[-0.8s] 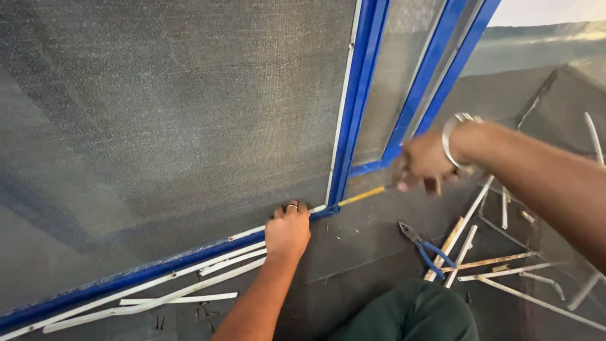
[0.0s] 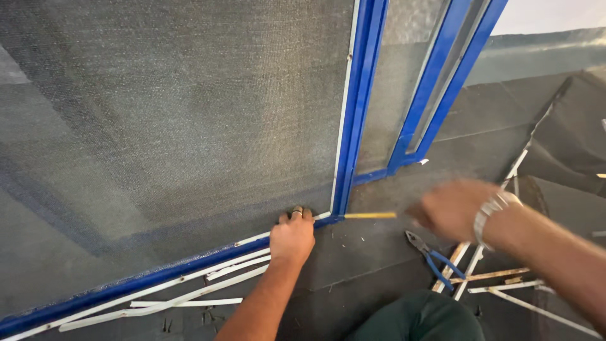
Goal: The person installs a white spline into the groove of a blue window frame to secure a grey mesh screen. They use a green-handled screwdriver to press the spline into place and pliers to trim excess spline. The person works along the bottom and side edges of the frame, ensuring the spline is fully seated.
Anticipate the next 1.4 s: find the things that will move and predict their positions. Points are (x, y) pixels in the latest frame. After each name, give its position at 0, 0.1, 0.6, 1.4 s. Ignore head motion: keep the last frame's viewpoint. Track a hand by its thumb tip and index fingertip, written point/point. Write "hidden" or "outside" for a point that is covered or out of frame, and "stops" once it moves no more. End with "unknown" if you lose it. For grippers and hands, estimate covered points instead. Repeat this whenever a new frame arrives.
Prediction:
green-handled screwdriver with yellow shaft: (389, 215) (378, 201) (355, 190) (402, 243)
left hand: (311, 222)/(304, 217) (309, 224)/(305, 218) (308, 229)/(307, 220) (298, 233)/(297, 221)
right hand: (420, 223)/(419, 217) (403, 206)/(406, 201) (374, 181)/(382, 180) (441, 266)/(431, 247)

